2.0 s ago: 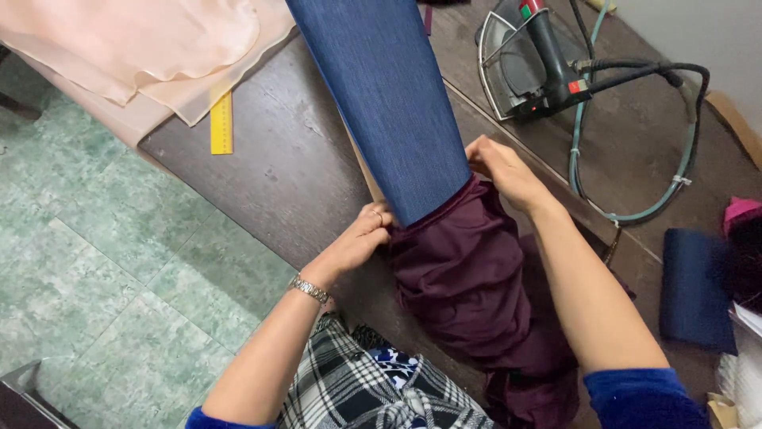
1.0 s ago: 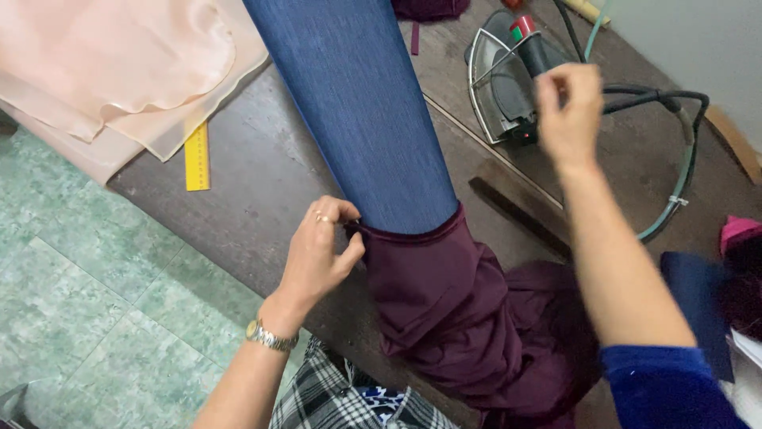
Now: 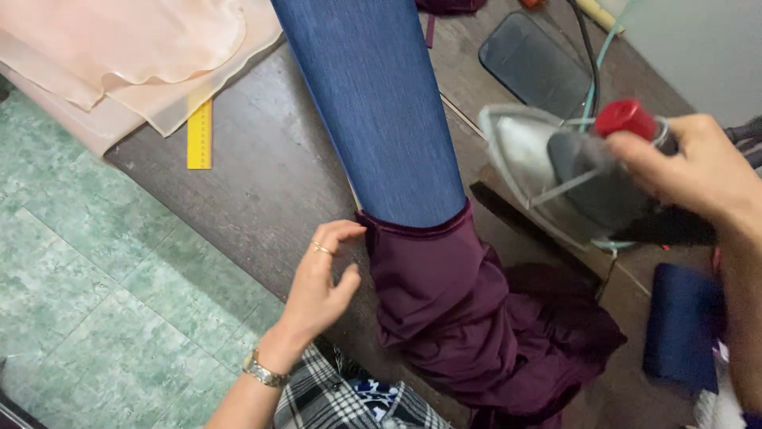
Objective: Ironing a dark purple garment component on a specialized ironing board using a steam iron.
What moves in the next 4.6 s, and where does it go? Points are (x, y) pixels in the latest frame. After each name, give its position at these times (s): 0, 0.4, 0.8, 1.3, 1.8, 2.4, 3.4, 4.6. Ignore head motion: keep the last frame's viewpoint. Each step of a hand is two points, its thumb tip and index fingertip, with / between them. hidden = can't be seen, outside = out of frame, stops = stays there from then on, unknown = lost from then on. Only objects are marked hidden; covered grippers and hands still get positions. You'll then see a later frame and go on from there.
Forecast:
dark purple garment: (476, 319) (476, 319) (476, 319) (476, 319) (476, 319) (481, 328) (481, 340) (428, 358)
steam iron: (589, 179) (464, 247) (530, 231) (545, 95) (529, 112) stops
left hand: (352, 269)/(362, 232) (264, 251)/(277, 227) (185, 265)/(189, 241) (179, 293)/(185, 276) (260, 258)/(272, 246) (446, 246)/(437, 228) (372, 378)/(375, 362) (238, 320)/(238, 316)
right hand: (610, 141)/(638, 181) (438, 284)/(489, 248) (520, 220)/(540, 224) (547, 53)/(558, 72) (559, 94)/(558, 86) (527, 283)/(528, 276) (425, 366)/(411, 370) (444, 340)/(428, 335)

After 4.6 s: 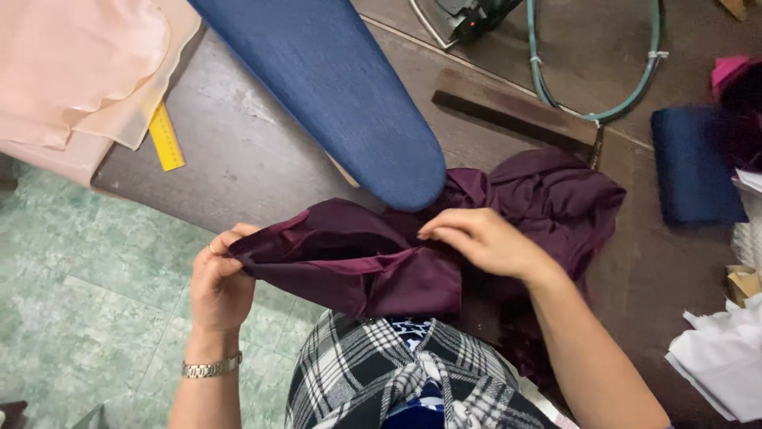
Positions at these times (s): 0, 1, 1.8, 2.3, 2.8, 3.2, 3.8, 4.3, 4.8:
dark purple garment: (435, 262) (422, 239) (444, 221) (460, 264) (432, 283) (455, 251) (452, 236) (458, 242) (446, 230)
left hand: (241, 265)/(240, 263) (299, 205)/(304, 202) (258, 218)/(250, 211) (349, 258)/(350, 267) (302, 359)/(302, 350) (363, 205)/(357, 210) (343, 193)/(329, 206) (369, 224)/(354, 217) (336, 167)/(317, 180)
right hand: (434, 230)/(419, 233) (386, 200)/(382, 203) (365, 260)/(362, 255) (383, 230)/(388, 252) (467, 304)/(474, 298) (440, 166)/(455, 185) (444, 149)/(462, 177) (449, 168)/(474, 165) (423, 95)/(436, 125)

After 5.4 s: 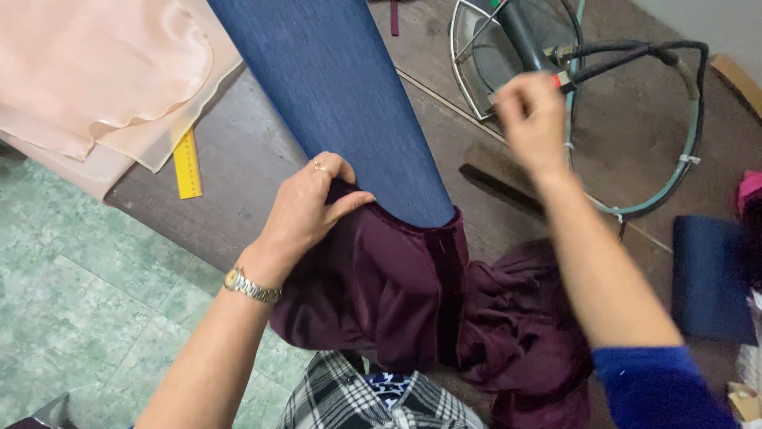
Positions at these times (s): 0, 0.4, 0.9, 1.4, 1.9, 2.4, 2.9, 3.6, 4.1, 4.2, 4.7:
dark purple garment: (441, 304) (449, 311) (451, 316) (435, 299) (417, 306) (431, 303) (431, 303) (431, 303) (435, 296) (444, 298) (462, 282)
steam iron: (506, 54) (509, 58) (516, 65) (548, 229) (493, 291) (420, 254) (545, 229) (496, 56) (504, 62) stops
left hand: (372, 197)/(348, 184) (398, 209)/(380, 210) (421, 239)/(408, 218) (302, 209)/(306, 204) (303, 168)/(310, 167) (268, 161)/(272, 155) (187, 261)/(191, 253) (214, 275)/(217, 270) (398, 328)/(383, 316) (418, 337)/(398, 330) (551, 372)/(557, 320)
right hand: (504, 91)/(501, 101) (504, 31)/(527, 27) (506, 22)/(523, 42) (566, 209)/(556, 202) (487, 314)/(523, 297) (389, 270)/(442, 242) (528, 200)/(556, 220) (484, 6)/(505, 24) (445, 252)/(442, 245) (448, 250)/(454, 251) (465, 180)/(467, 172)

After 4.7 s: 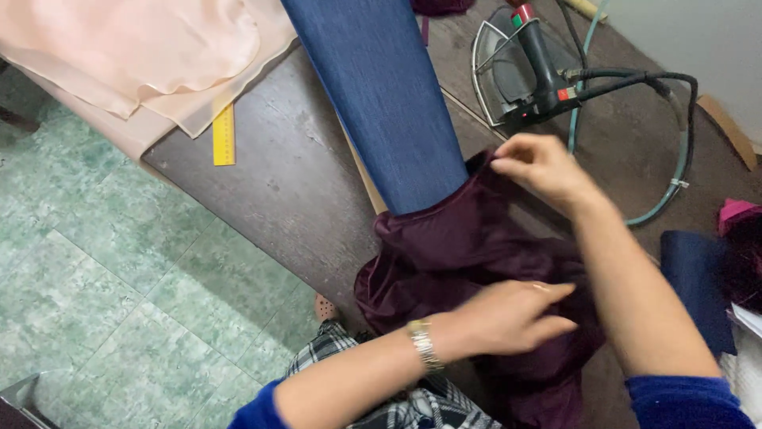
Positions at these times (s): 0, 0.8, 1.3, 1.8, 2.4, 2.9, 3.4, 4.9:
dark purple garment: (476, 268) (482, 292) (479, 288) (476, 289) (478, 293) (478, 294) (480, 286) (473, 299)
steam iron: (524, 72) (524, 72) (524, 72) (524, 72) (524, 72) (524, 72) (524, 72) (521, 226)
left hand: (570, 327)/(573, 288) (392, 235)/(396, 230) (403, 193)/(409, 182) (398, 186)/(409, 173) (404, 193)/(402, 183) (407, 195)/(404, 182) (402, 183)/(399, 169) (386, 174)/(372, 171)
right hand: (493, 167)/(494, 161) (482, 188)/(480, 185) (481, 185)/(480, 179) (486, 199)/(487, 196) (498, 242)/(488, 234) (488, 210)/(480, 200) (503, 188)/(486, 173) (527, 249)/(552, 231)

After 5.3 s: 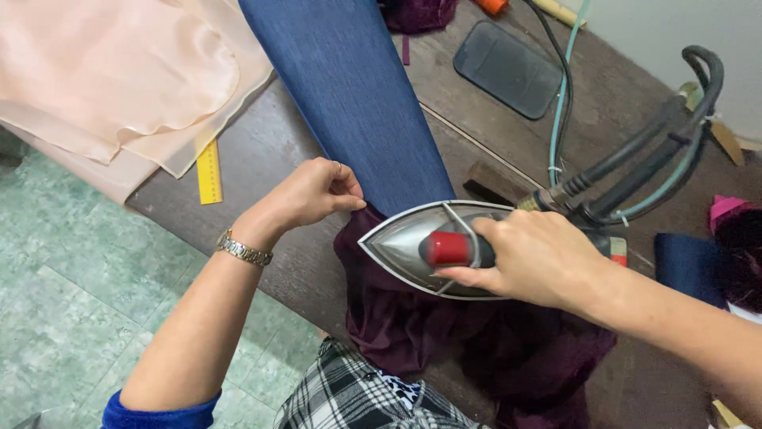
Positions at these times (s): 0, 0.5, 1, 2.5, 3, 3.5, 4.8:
dark purple garment: (470, 328) (464, 300) (445, 273) (484, 370) (493, 361) (485, 342) (471, 310)
steam iron: (458, 250) (545, 233) (526, 90) (512, 94) stops
left hand: (362, 207)/(357, 204) (363, 205)/(356, 202) (369, 205)/(360, 200) (410, 337)/(399, 322) (383, 301)/(376, 316) (381, 258)/(376, 267) (373, 259)/(361, 257)
right hand: (442, 275)/(489, 250) (548, 223)/(554, 213) (520, 51)/(533, 73) (449, 344)/(457, 335) (460, 284)/(464, 289) (460, 237)/(468, 254) (480, 306)/(466, 259)

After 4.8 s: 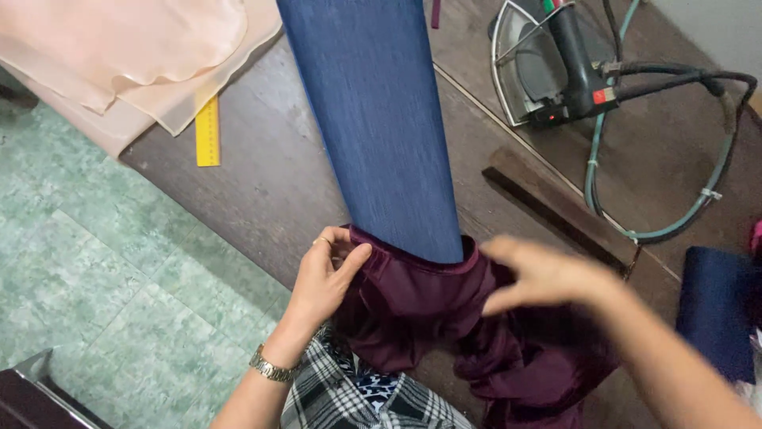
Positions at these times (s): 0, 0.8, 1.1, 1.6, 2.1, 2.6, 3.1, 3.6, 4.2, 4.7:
dark purple garment: (470, 316) (480, 337) (479, 336) (477, 345) (478, 355) (480, 355) (475, 343) (475, 336) (482, 335) (487, 312)
left hand: (369, 248)/(357, 244) (363, 242)/(350, 247) (369, 244)/(355, 248) (350, 261)/(339, 268) (356, 270)/(345, 268) (381, 313)/(370, 299) (360, 262)/(354, 262) (378, 225)/(366, 216) (370, 249)/(373, 209) (364, 254)/(366, 228)
right hand: (481, 312)/(472, 256) (456, 285)/(447, 254) (476, 270)/(491, 274) (463, 309)/(474, 303) (470, 302)/(470, 299) (467, 287)/(474, 290) (475, 263)/(477, 260) (467, 243)/(473, 246) (559, 124)/(559, 115) outside/(579, 29)

